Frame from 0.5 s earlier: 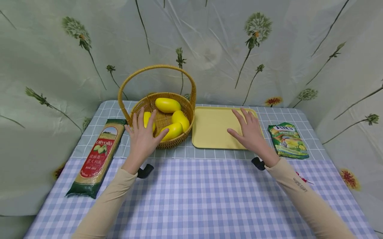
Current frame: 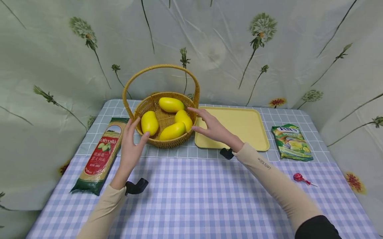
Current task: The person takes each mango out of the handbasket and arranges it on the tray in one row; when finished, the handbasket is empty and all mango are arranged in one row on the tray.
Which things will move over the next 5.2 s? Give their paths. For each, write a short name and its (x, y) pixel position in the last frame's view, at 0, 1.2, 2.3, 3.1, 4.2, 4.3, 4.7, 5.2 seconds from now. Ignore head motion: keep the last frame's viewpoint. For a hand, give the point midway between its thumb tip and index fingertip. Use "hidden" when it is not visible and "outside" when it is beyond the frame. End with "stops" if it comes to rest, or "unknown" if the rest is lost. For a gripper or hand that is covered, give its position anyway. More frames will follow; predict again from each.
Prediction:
yellow mango: (172, 131) (166, 130) (169, 120) (213, 126) (210, 125) stops
right hand: (189, 119) (161, 121) (166, 108) (211, 116) (210, 111) (208, 109) (183, 108) (173, 117)

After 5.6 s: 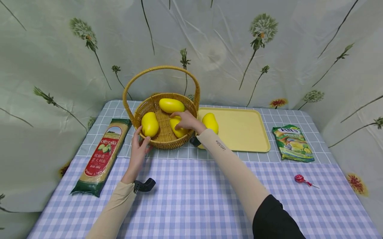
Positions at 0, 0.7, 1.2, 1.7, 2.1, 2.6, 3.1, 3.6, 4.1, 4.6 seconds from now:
yellow mango: (178, 126) (188, 116) (223, 117) (229, 126) (226, 126) stops
right hand: (170, 122) (183, 111) (221, 111) (228, 119) (224, 119) (225, 114) (188, 111) (154, 118) (145, 123) (151, 119)

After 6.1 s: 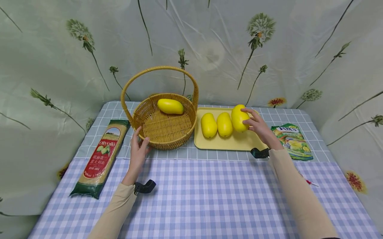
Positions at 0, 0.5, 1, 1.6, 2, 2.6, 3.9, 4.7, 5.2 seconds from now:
yellow mango: (240, 118) (240, 126) stops
yellow mango: (170, 106) (170, 106) (170, 106) (170, 106) (170, 106) (170, 106) (164, 118) (161, 125) (159, 125)
right hand: (241, 115) (241, 122) (244, 120) (212, 113) (180, 106) (168, 102) (165, 113) (163, 120) (162, 118)

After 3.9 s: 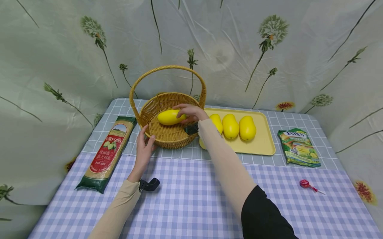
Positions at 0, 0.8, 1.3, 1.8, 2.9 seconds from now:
yellow mango: (171, 117) (167, 124) (166, 124) (173, 119) (256, 123)
right hand: (172, 112) (169, 119) (168, 117) (174, 108) (251, 111)

